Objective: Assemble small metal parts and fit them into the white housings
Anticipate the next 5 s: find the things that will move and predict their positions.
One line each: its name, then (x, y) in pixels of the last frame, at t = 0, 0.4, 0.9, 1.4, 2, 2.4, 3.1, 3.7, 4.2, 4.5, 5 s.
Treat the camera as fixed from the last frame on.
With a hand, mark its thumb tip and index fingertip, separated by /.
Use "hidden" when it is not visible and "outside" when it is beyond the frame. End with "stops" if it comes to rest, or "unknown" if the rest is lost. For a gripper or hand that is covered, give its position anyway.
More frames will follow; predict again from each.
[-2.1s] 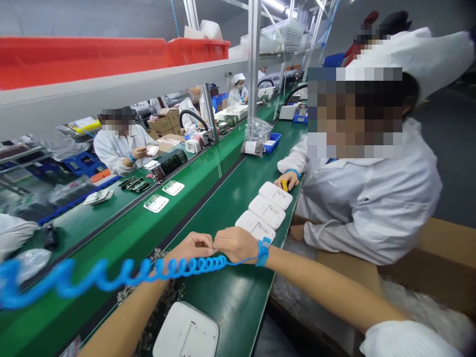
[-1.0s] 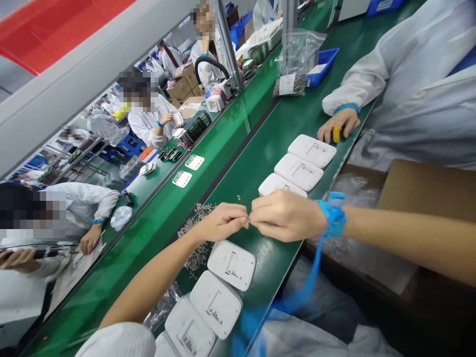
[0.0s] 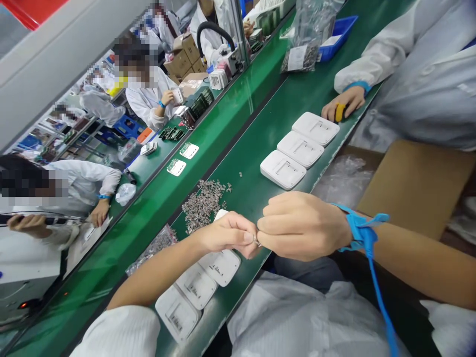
white plastic housing: (283, 170) (283, 170) (283, 170) (283, 170) (283, 170) (283, 170) (283, 170) (283, 186) (278, 201) (278, 204) (279, 206)
small metal spring contacts: (257, 238) (255, 238) (277, 285) (273, 294) (279, 302) (284, 304) (280, 231) hidden hidden hidden hidden
left hand: (259, 238)/(243, 252) (256, 231)/(247, 249) (279, 289)/(270, 301) (274, 295)/(275, 321) (279, 299)/(272, 323) (268, 305)/(277, 334) (233, 173)/(234, 173) (300, 204)/(297, 202) (265, 208)/(265, 199) (259, 204)/(266, 200) (261, 203)/(264, 200)
right hand: (268, 242)/(279, 248) (260, 240)/(272, 251) (283, 282)/(279, 289) (279, 302)/(277, 306) (283, 309)/(278, 318) (286, 314)/(294, 327) (284, 230)/(286, 230) (302, 179)/(295, 183) (272, 198)/(273, 200) (269, 200)/(270, 202) (273, 205)/(272, 203)

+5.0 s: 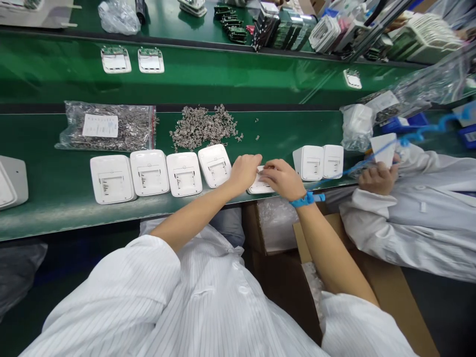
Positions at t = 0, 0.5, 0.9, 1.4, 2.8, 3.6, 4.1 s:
white plastic housing: (260, 180) (261, 180) (266, 178) (269, 174) (178, 174) (182, 172) (182, 172)
white plastic housing: (309, 163) (309, 163) (309, 163) (309, 163) (309, 163) (249, 171) (248, 177)
white plastic housing: (215, 166) (215, 166) (215, 166) (215, 166) (143, 184) (147, 181) (147, 181)
white plastic housing: (184, 174) (184, 174) (184, 174) (184, 174) (100, 187) (108, 185) (108, 185)
white plastic housing: (150, 173) (150, 173) (150, 173) (150, 173) (54, 180) (66, 181) (66, 181)
white plastic housing: (112, 178) (112, 178) (112, 178) (112, 178) outside (26, 184) (26, 184)
left hand: (255, 166)/(257, 167) (255, 169)/(259, 167) (257, 170)/(258, 168) (255, 170)/(253, 169) (74, 178)/(27, 171) (251, 179)/(248, 180) (236, 166)/(242, 159)
right hand: (261, 175)/(260, 174) (265, 177)/(259, 176) (264, 177)/(260, 177) (259, 180)/(257, 178) (190, 182)/(184, 182) (258, 112)/(262, 115) (259, 122)/(256, 125)

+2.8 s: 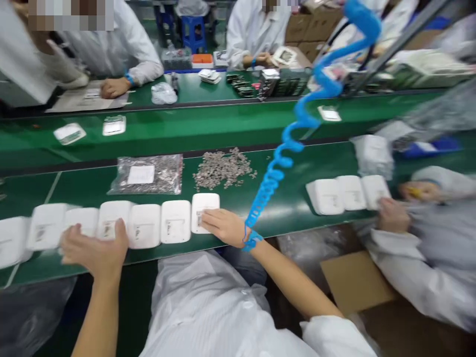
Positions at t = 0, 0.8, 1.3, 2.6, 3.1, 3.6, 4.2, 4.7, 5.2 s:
white plastic housing: (326, 196) (269, 202) (268, 208) (264, 208) (265, 211) (263, 210) (262, 210) (265, 209) (241, 219)
white plastic housing: (80, 223) (95, 224) (95, 224) hidden hidden hidden hidden hidden hidden
small metal spring contact: (268, 158) (272, 154) (273, 159) (259, 196) (258, 199) hidden hidden hidden hidden
left hand: (127, 219)/(100, 215) (274, 217)/(271, 217) (257, 203)/(263, 196) (255, 200)/(258, 200) (257, 202)/(258, 201) (257, 202)/(258, 201) (257, 202)/(258, 201) (258, 202)/(258, 203) (230, 229)/(223, 220)
right hand: (216, 221)/(211, 220) (274, 152)/(278, 154) (276, 161)/(273, 163) (262, 200)/(261, 202) (261, 202)/(261, 200) (269, 209)/(262, 205) (270, 209)/(262, 205) (269, 210)/(262, 206) (263, 218)/(257, 214)

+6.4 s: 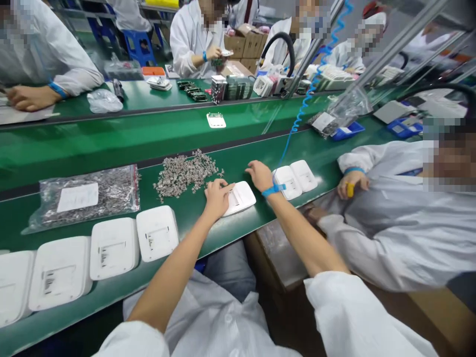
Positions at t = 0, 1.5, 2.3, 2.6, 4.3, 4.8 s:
white plastic housing: (237, 197) (239, 204) (239, 205) (234, 202) (190, 226) (190, 226)
small metal spring contact: (246, 171) (231, 193) hidden hidden hidden hidden
left hand: (223, 198)/(231, 190) (231, 195)/(232, 191) (232, 195)/(234, 196) (228, 206)/(225, 205) unknown
right hand: (243, 172)/(243, 170) (234, 198)/(235, 195) (239, 201)/(236, 202) (239, 203)/(240, 197) (216, 173)/(216, 175) (212, 166)/(210, 166)

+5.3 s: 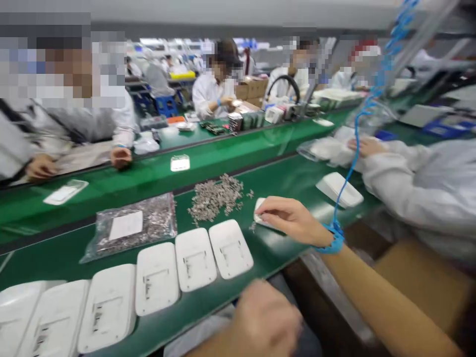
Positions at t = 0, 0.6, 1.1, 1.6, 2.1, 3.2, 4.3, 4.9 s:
tangled metal spring contacts: (254, 222) (310, 282) (316, 290) (317, 290) (324, 289) hidden (251, 173) (252, 171)
left hand: (292, 313)/(296, 289) (308, 285)/(301, 283) (315, 293)/(308, 299) (312, 288)/(308, 302) (318, 285)/(309, 305) (255, 190)/(254, 192) unknown
right hand: (265, 216)/(259, 216) (321, 284)/(316, 274) (325, 289)/(329, 290) (330, 290)/(338, 292) (326, 295)/(335, 290) (266, 180)/(261, 179) (252, 177)/(253, 176) (254, 175)/(256, 172)

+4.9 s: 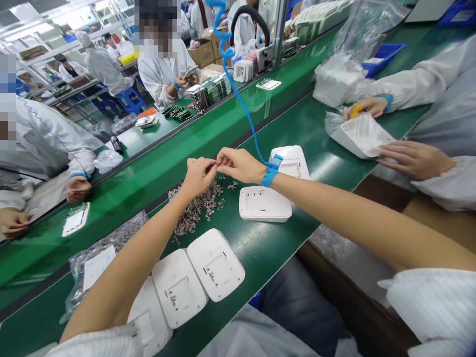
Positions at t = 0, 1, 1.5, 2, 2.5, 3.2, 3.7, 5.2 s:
tangled metal spring contacts: (216, 163) (223, 168) (222, 170) (223, 167) (222, 171) (222, 164) hidden (237, 244)
left hand: (216, 166)/(217, 167) (222, 173)/(221, 177) (222, 172)/(223, 176) (221, 170)/(222, 171) (224, 175)/(222, 184) (221, 173)/(220, 178) (227, 173)/(228, 180) (230, 249)/(230, 253)
right hand: (219, 169)/(219, 165) (227, 168)/(225, 171) (224, 182)/(234, 184) (219, 170)/(230, 168) (221, 179)/(232, 186) (222, 165)/(221, 161) (225, 169)/(217, 171) (238, 242)/(243, 249)

